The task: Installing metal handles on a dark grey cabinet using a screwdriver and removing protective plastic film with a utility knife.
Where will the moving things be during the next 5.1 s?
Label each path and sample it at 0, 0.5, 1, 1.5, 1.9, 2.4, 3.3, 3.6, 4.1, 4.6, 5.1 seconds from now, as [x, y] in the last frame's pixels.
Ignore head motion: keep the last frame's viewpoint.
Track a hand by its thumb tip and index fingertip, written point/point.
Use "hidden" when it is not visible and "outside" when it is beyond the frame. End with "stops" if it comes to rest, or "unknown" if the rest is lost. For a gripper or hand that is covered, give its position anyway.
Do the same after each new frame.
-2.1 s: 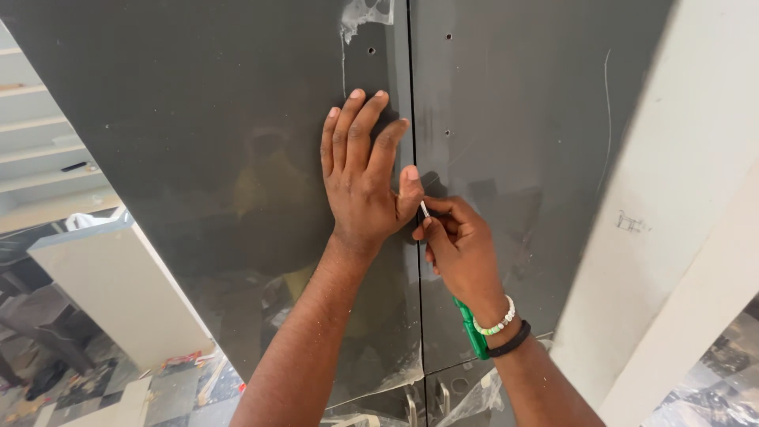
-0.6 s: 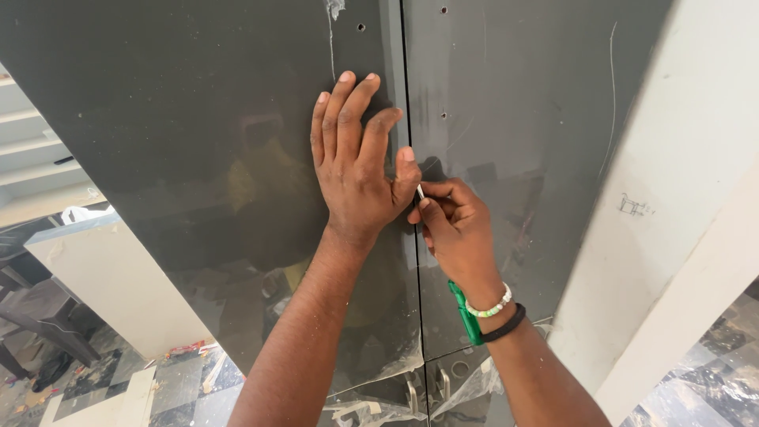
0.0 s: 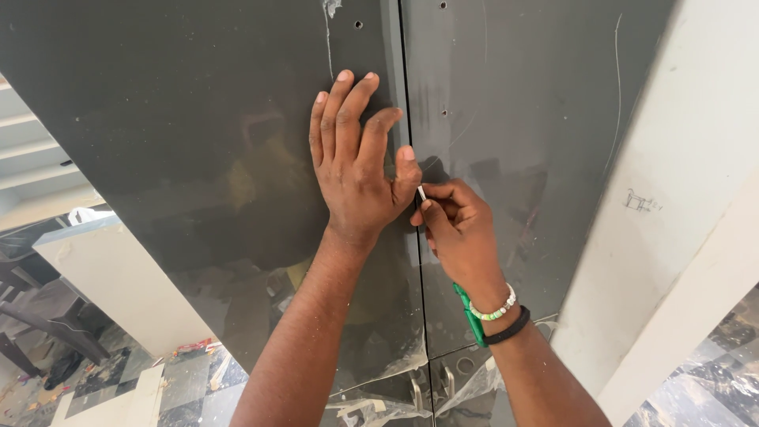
yellow utility knife: [423, 197] [431, 181] [466, 206] [479, 208] [480, 212] [474, 187] [476, 193] [475, 191] [477, 208] [475, 190] [475, 186]
green-handled screwdriver: [471, 317] [466, 304] [470, 284] [489, 278] [493, 277] [494, 282] [495, 284] [499, 286] [492, 285] [486, 285] [484, 285]
left hand: [402, 140]/[393, 116] [402, 141]/[393, 116] [403, 139]/[406, 121] [422, 179]/[423, 168] [426, 169]/[420, 161] [438, 139]/[428, 133] [448, 149]/[445, 130] [430, 166]/[430, 163] [436, 169]/[431, 152] [438, 154]/[435, 142] [443, 166]/[440, 155]
right hand: [426, 200]/[420, 194] [434, 186]/[428, 179] [464, 164]/[461, 158] [478, 174]/[474, 169] [478, 177]/[473, 173] [477, 182]/[470, 179] stops

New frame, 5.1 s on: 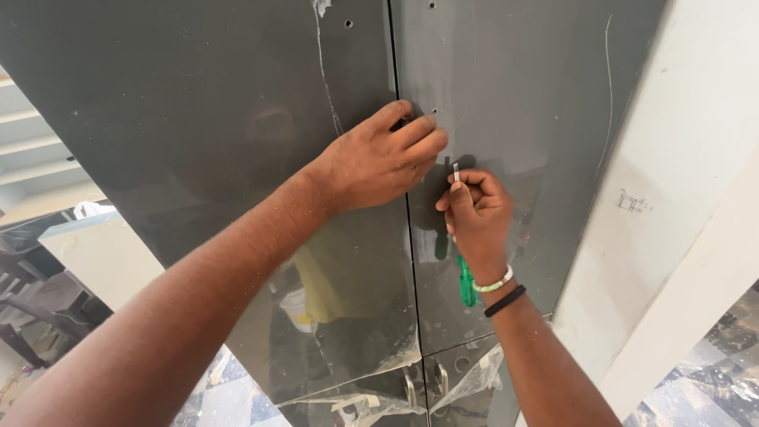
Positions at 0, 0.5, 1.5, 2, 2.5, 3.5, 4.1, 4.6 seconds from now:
yellow utility knife: [457, 184] [467, 185] [442, 202] [447, 195] [454, 203] [463, 194] [457, 194] [457, 193]
green-handled screwdriver: [466, 281] [429, 269] [521, 227] [574, 204] hidden hidden hidden hidden
strip of clear plastic film: hidden hidden hidden hidden hidden [446, 65] [396, 36] [365, 25]
left hand: [422, 165]/[419, 154] [421, 153]/[418, 136] [422, 147]/[417, 131] [415, 143]/[417, 132] [414, 161]/[424, 149] [447, 37]/[439, 39] [328, 3]/[342, 12] [303, 140]/[307, 137]
right hand: [456, 181]/[450, 182] [423, 166]/[445, 163] [419, 196]/[417, 161] [443, 199]/[413, 168] [438, 205]/[430, 158] [435, 199]/[441, 135] [433, 198]/[434, 139] [431, 196]/[433, 137]

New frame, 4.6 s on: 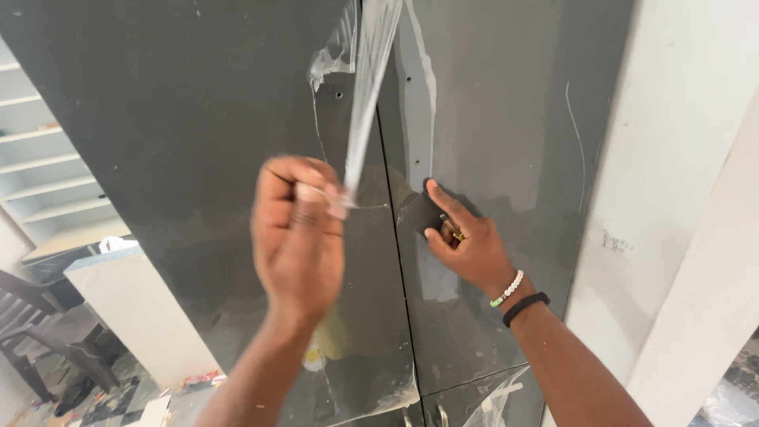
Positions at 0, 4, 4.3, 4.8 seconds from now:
yellow utility knife: [455, 232] hidden [463, 252] [483, 196]
left hand: [314, 185]/[318, 182] outside/[442, 401] [463, 292]/[442, 217] [485, 260]/[454, 196]

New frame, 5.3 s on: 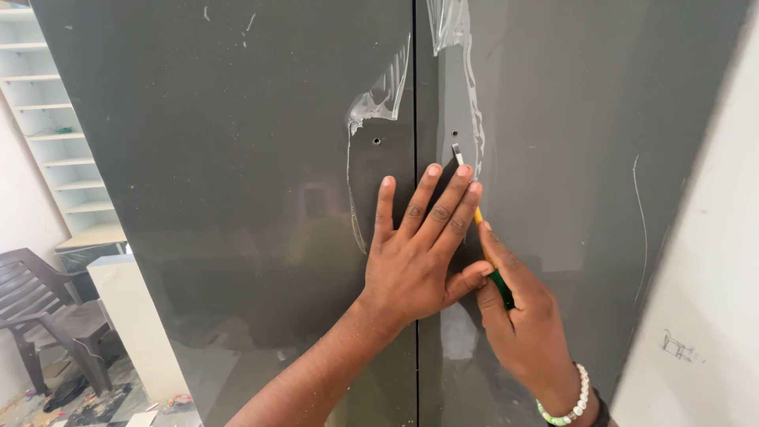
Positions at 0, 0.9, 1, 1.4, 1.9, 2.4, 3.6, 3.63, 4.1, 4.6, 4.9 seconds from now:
yellow utility knife: [478, 213] [469, 211] [470, 209] [468, 206] [469, 210] [469, 215] [455, 203] [454, 199] [474, 241] [551, 421] outside
green-handled screwdriver: [502, 288] [488, 281] [490, 280] [487, 275] [484, 278] [480, 282] [444, 269] [446, 266] [473, 300] outside outside
left hand: [495, 267]/[470, 183] [480, 256]/[462, 179] [480, 255]/[463, 178] [480, 253]/[461, 179] [477, 253]/[462, 178] [478, 255]/[467, 179] [449, 249]/[458, 172] [449, 245]/[457, 169] [455, 235]/[441, 152] [467, 328]/[460, 263] outside
right hand: [478, 279]/[485, 226] [470, 276]/[473, 222] [471, 278]/[474, 224] [467, 274]/[475, 222] [468, 278]/[473, 224] [462, 278]/[471, 225] [429, 260]/[453, 213] [429, 259]/[454, 213] [460, 290]/[482, 241] outside/[535, 412] outside

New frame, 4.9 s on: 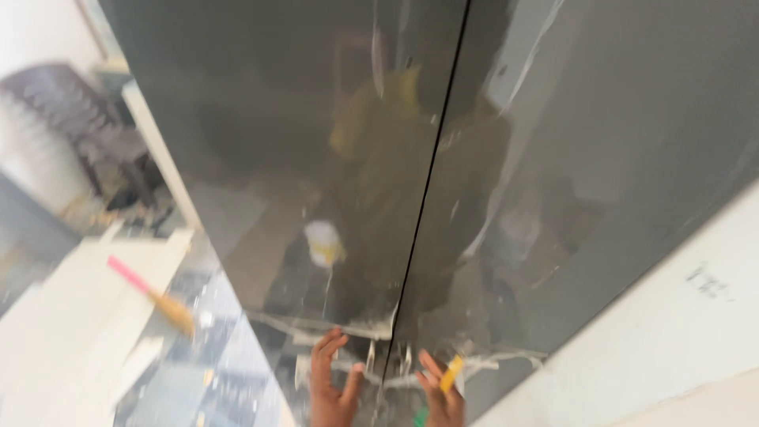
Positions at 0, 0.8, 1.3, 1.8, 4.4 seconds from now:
yellow utility knife: [452, 374] [412, 348] [413, 350] outside [417, 294]
green-handled screwdriver: [421, 416] [368, 388] [363, 392] outside [416, 367]
dark grey cabinet door: [302, 154] [311, 213] [328, 197] [237, 235] [112, 205]
left hand: [361, 365]/[346, 344] outside [307, 424]/[316, 421] outside/[224, 417] unknown
right hand: [438, 373]/[432, 352] [394, 348]/[394, 330] [390, 358]/[394, 339] outside [409, 325]/[408, 302]

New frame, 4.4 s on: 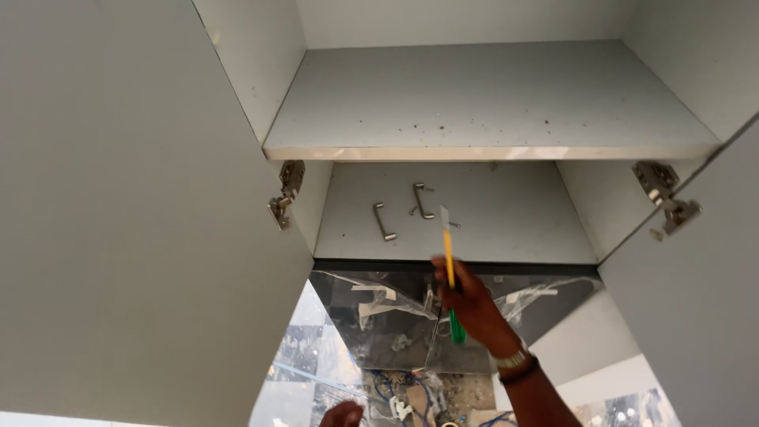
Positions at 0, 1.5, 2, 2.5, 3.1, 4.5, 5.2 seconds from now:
yellow utility knife: [448, 251] [442, 255] [142, 33] outside hidden outside hidden
metal handle: [381, 222] hidden outside outside outside outside outside
small screw: hidden [415, 279] [5, 132] outside hidden hidden hidden
right hand: [444, 285]/[439, 261] [424, 271]/[422, 269] [67, 145]/[75, 115] outside outside outside unknown

